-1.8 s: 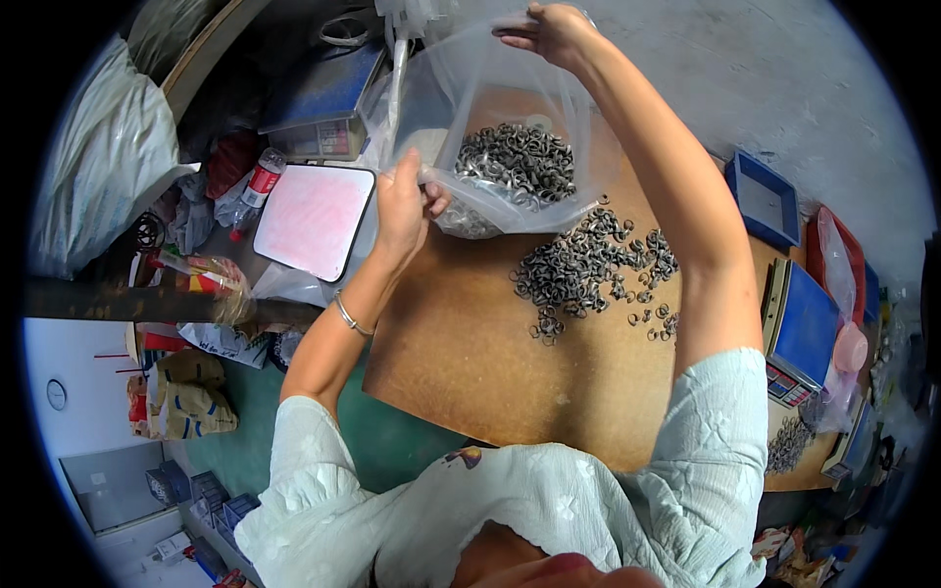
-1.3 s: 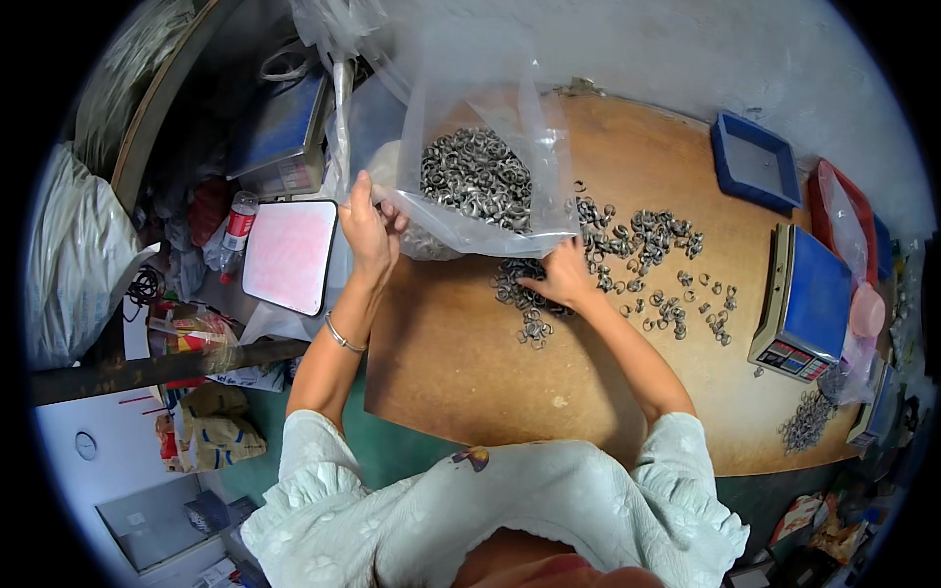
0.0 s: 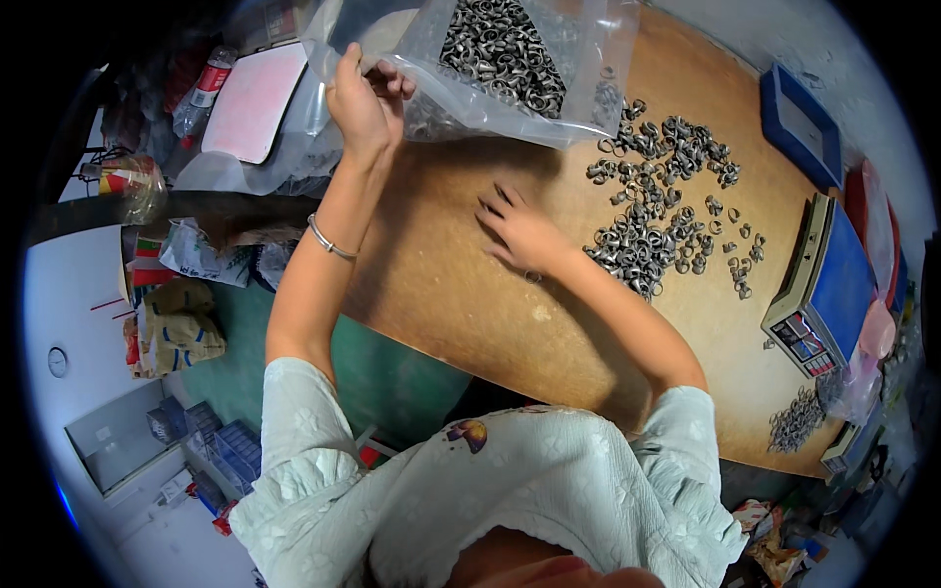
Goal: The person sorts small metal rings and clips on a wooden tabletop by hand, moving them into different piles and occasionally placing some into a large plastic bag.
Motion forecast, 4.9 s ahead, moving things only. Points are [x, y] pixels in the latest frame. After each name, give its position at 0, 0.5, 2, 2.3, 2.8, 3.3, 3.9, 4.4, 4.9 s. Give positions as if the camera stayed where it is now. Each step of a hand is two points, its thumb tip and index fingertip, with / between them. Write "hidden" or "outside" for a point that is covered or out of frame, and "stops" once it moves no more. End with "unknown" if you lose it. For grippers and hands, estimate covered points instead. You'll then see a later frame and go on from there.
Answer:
large clear plastic bag of rings: [503, 66] [510, 118] [514, 182] stops
left hand: [349, 47]/[376, 65] [372, 97]/[418, 114] [561, 300]/[556, 292] [471, 265]/[463, 250] [465, 259]/[463, 248] [596, 319]/[602, 313] [668, 275]/[675, 247] [634, 296]/[652, 263] [584, 323]/[615, 311]
right hand: [487, 248]/[481, 216] [609, 326]/[603, 311] [691, 336]/[696, 326] [674, 304]/[690, 279] [665, 279]/[674, 277] [658, 276]/[666, 272] [733, 353]/[733, 342] [792, 388]/[803, 384] [663, 326]/[670, 309]

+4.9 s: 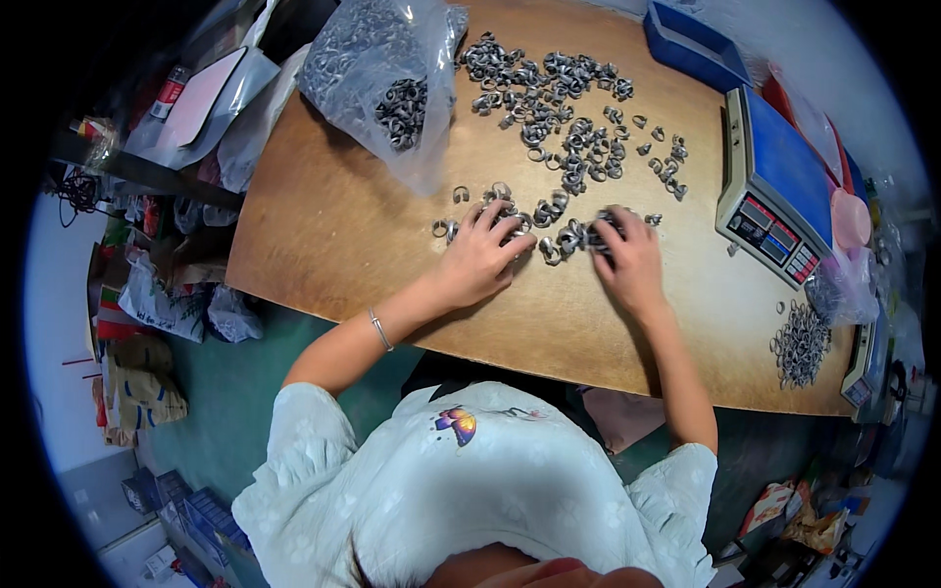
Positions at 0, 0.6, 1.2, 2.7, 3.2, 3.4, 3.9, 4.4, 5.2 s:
small interlocked clump of metal rings: hidden hidden hidden hidden hidden hidden [541, 210] [506, 248] [489, 286]
left hand: [505, 266]/[532, 236] [438, 188]/[450, 167] [475, 261]/[492, 230] [429, 249]/[428, 224] [398, 234]/[405, 225] [413, 240]/[419, 228] [423, 255]/[418, 219] [502, 271]/[491, 252] [473, 271]/[483, 270]
right hand: [598, 250]/[598, 224] [537, 154]/[548, 144] [546, 246]/[545, 234] [501, 251]/[495, 230] [508, 213]/[518, 201] [470, 192]/[477, 187] [540, 200]/[533, 200] [511, 234]/[504, 235] [499, 279]/[494, 293]

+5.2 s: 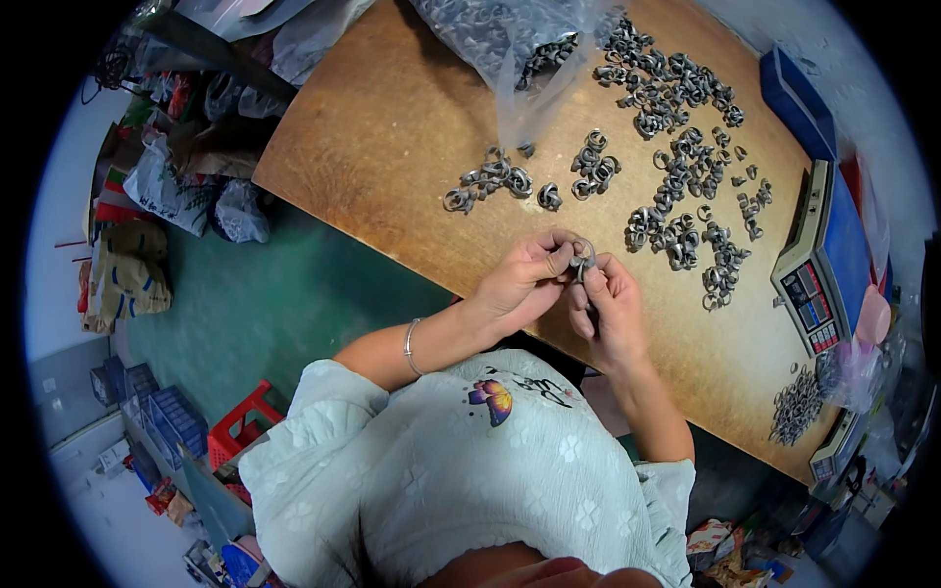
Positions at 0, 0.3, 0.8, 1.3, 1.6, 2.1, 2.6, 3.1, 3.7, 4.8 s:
small interlocked clump of metal rings: [579, 266] [580, 292] hidden hidden hidden hidden hidden hidden hidden hidden
small interlocked clump of metal rings: hidden hidden [601, 189] [602, 225] [599, 231] [597, 244] [606, 268] [599, 247] [681, 245] hidden
left hand: [570, 246]/[578, 247] [553, 239]/[552, 235] [558, 218]/[563, 190] [591, 240]/[591, 224] [587, 241]/[587, 233] [601, 261]/[600, 243] [595, 278]/[603, 266] [546, 229]/[555, 221] [611, 192]/[619, 153] [568, 178]/[587, 161]
right hand: [591, 262]/[578, 274] [583, 274]/[574, 275] [597, 190]/[600, 175] [611, 220]/[604, 230] [604, 232]/[604, 240] [606, 246]/[612, 254] [611, 266]/[615, 281] [607, 252]/[614, 253] [684, 247]/[676, 243] [740, 254]/[728, 253]

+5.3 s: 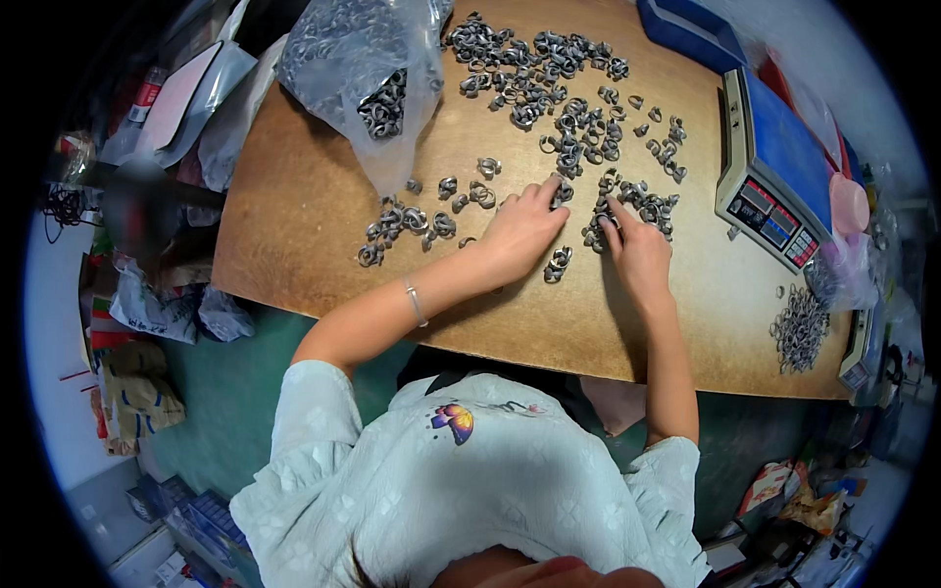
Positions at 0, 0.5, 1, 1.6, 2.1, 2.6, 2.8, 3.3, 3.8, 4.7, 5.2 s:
small interlocked clump of metal rings: hidden hidden [521, 203] [521, 203] [509, 210] [499, 209] [516, 207] [525, 233] hidden hidden hidden
left hand: [549, 229]/[561, 207] [490, 173]/[504, 174] [467, 202]/[493, 160] [460, 195]/[469, 164] [470, 249]/[476, 228] [486, 215]/[499, 181] [509, 221]/[520, 214] [512, 210]/[516, 211] [459, 194]/[461, 183] [578, 266]/[597, 225] [507, 203]/[516, 189]
right hand: [610, 219]/[610, 206] [631, 252]/[626, 242] [579, 234]/[588, 231] [649, 231]/[635, 240] [500, 214]/[502, 195] [508, 202]/[506, 203] [524, 205]/[522, 210] [524, 250]/[530, 247] [755, 288]/[744, 293] [602, 251]/[620, 222] [646, 221]/[642, 205]

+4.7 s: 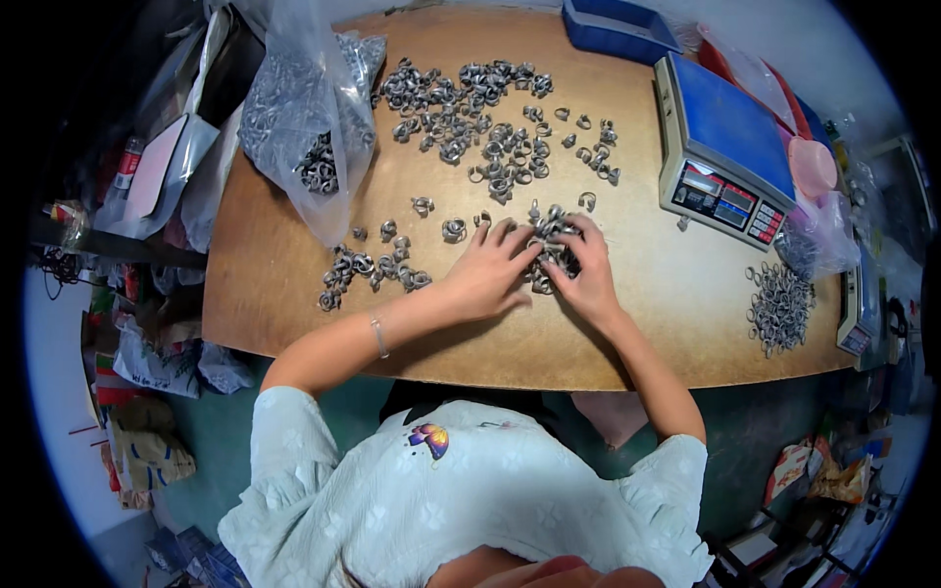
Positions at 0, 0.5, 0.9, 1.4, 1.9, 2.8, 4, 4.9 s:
left hand: [524, 285]/[536, 242] [444, 237]/[450, 222] [457, 260]/[466, 237] [464, 241]/[476, 213] [482, 277]/[508, 261] [425, 234]/[437, 218] [357, 317]/[349, 305] [348, 298]/[345, 282]
right hand: [547, 266]/[559, 235] [584, 229]/[579, 214] [549, 275]/[551, 250] [636, 231]/[623, 203] [619, 286]/[620, 270] [698, 279]/[715, 261] [454, 318]/[435, 289] [457, 287]/[438, 266]

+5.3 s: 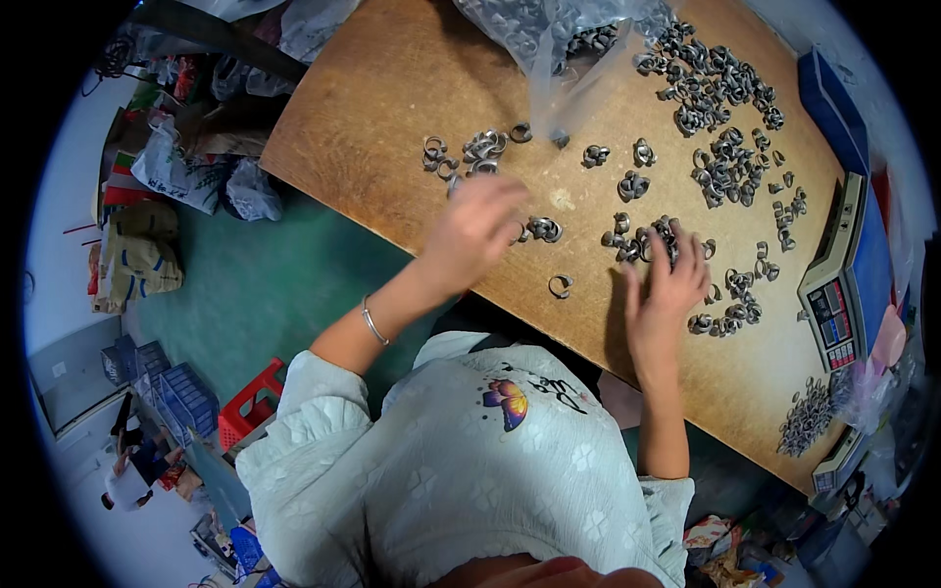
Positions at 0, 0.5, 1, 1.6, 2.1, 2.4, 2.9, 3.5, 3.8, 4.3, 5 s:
small interlocked clump of metal rings: [544, 229] [571, 224] [590, 229] [573, 260] [593, 292] [602, 300] [596, 331] [636, 318] [705, 327] hidden hidden
left hand: [512, 213]/[518, 196] [551, 225]/[552, 214] [534, 202]/[550, 176] [570, 267]/[574, 256] [586, 289]/[591, 284] [588, 301]/[591, 290] [582, 314]/[584, 314] [570, 238]/[559, 235] [590, 246]/[608, 208] [573, 214]/[596, 194] [612, 228]/[625, 212]
right hand: [623, 263]/[647, 232] [585, 233]/[591, 222] [599, 222]/[590, 215] [584, 280]/[586, 258] [603, 289]/[602, 282] [611, 299]/[605, 292] [607, 330]/[607, 319] [640, 312]/[628, 303] [710, 322]/[698, 308] [630, 290]/[646, 274] [695, 288]/[695, 291]

